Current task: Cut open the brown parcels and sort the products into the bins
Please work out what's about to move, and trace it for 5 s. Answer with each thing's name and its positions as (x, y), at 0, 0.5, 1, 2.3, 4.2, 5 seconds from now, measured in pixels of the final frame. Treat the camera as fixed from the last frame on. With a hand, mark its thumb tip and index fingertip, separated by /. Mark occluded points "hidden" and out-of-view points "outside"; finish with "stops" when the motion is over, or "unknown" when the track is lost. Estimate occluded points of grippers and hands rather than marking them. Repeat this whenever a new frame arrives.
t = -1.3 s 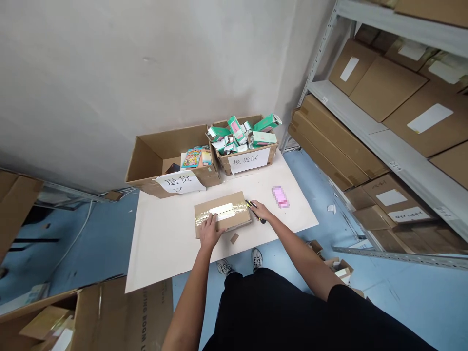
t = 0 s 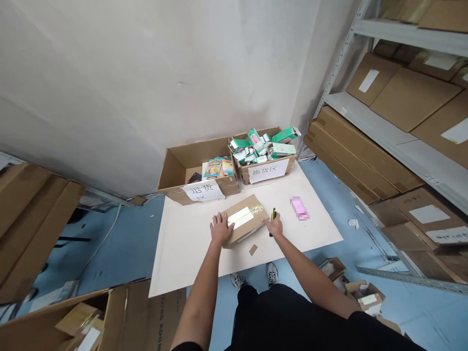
larger brown taped parcel: (244, 219) (249, 223) (243, 223) (243, 223) (217, 229) (219, 234)
yellow and black utility knife: (273, 220) (267, 203) (267, 199) (277, 224) (272, 220) (272, 220)
left hand: (232, 223)/(225, 214) (240, 235)/(246, 222) (253, 234)/(245, 220) (252, 233)/(244, 220) (200, 233)/(203, 240) (201, 235)/(204, 240)
right hand: (263, 218)/(273, 213) (258, 210)/(266, 200) (260, 204)/(268, 196) (272, 222)/(270, 215) (223, 228)/(234, 211) (230, 226)/(230, 216)

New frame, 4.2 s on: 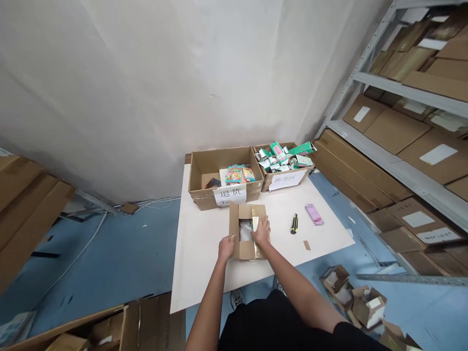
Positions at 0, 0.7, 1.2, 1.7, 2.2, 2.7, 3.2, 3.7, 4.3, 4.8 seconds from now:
larger brown taped parcel: (248, 232) (252, 235) (254, 234) (254, 232) (254, 238) (247, 237) (243, 240) stops
green product carton: hidden (256, 231) (256, 231) (256, 231) (256, 231) (246, 233) (242, 237) (244, 250) (242, 253) (240, 251)
white packing wrap: (246, 231) (246, 231) (246, 231) (246, 231) (246, 231) (240, 240) (236, 244) stops
left hand: (233, 235)/(235, 242) (235, 237)/(236, 242) (231, 239)/(229, 231) (251, 250)/(248, 257) (254, 269)/(251, 262) (245, 270)/(244, 267) (242, 274)/(241, 269) stops
right hand: (252, 231)/(261, 215) (264, 227)/(261, 218) (276, 225)/(276, 219) unknown

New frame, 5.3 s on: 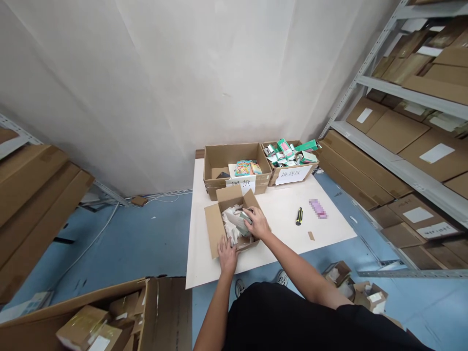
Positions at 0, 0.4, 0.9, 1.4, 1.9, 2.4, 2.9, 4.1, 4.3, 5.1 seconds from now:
larger brown taped parcel: (237, 224) (234, 223) (235, 227) (235, 227) (218, 227) (216, 229) (213, 233) stops
green product carton: (242, 220) (240, 223) (241, 222) (250, 216) (266, 213) (266, 220) (266, 220) (273, 220) stops
light green bottle: hidden hidden hidden hidden hidden hidden hidden (289, 194) (293, 191) (300, 186)
white packing wrap: (233, 223) (232, 223) (232, 222) (233, 222) (220, 229) stops
left hand: (237, 251)/(237, 247) (234, 252)/(234, 248) (237, 252)/(235, 240) (241, 245)/(238, 238) (217, 254)/(218, 255) (227, 242)/(229, 233) (267, 226)/(266, 218) (294, 190)/(274, 172) (297, 186)/(271, 169) (310, 180)/(280, 164)
right hand: (245, 219)/(242, 209) (243, 221)/(241, 211) (243, 221)/(241, 213) (254, 211)/(253, 203) (269, 211)/(270, 204) (268, 223)/(269, 211) (269, 222)/(267, 217) (292, 186)/(289, 171) (297, 197)/(290, 174) (297, 198)/(304, 174)

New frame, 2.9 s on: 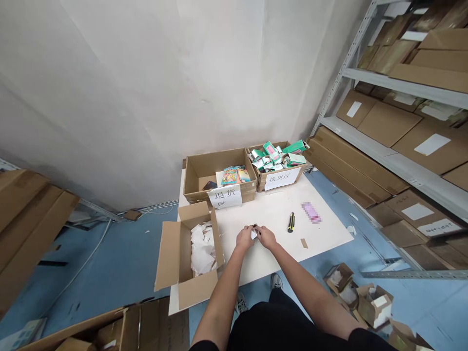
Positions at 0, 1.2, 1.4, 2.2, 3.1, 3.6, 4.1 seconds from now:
light green bottle: hidden (269, 208) (272, 204) (280, 198) (280, 201) (274, 204) (272, 216)
left hand: (254, 239)/(254, 230) (274, 203)/(251, 185) (275, 200)/(248, 182) (289, 192)/(258, 175) (287, 190)/(261, 171) (279, 200)/(254, 180) (260, 237)/(256, 221)
right hand: (258, 234)/(255, 228) (269, 200)/(267, 182) (276, 212)/(269, 185) (278, 212)/(285, 183) (279, 213)/(283, 185) (278, 210)/(279, 184) (270, 208)/(266, 201)

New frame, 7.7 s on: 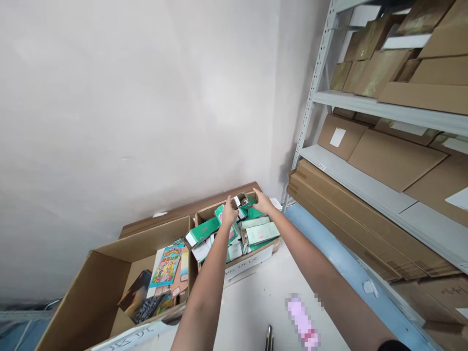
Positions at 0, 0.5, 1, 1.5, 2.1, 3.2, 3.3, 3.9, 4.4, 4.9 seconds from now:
green product carton: (243, 202) (258, 190) stops
left hand: (240, 210)/(234, 196) (200, 283)/(195, 259) outside outside outside unknown
right hand: (253, 206)/(251, 191) (221, 276)/(215, 256) outside outside outside unknown

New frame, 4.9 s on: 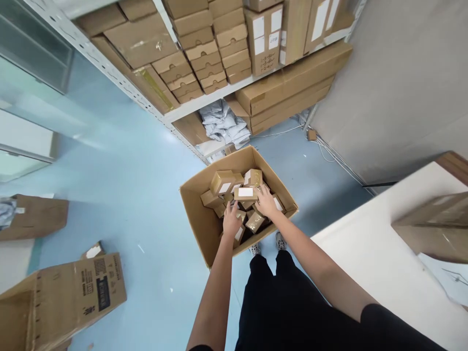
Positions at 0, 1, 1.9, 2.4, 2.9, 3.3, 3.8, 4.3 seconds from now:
small brown taped parcel: hidden (210, 183) (337, 212) (401, 306) (422, 312) (444, 316) (424, 303) (430, 329)
left hand: (239, 217)/(236, 202) (210, 193)/(208, 185) (321, 224)/(329, 209) unknown
right hand: (257, 202)/(254, 188) (219, 189)/(217, 175) (341, 233)/(351, 216) (402, 332)/(411, 317) (419, 321)/(453, 318) (427, 347)/(431, 329) outside outside

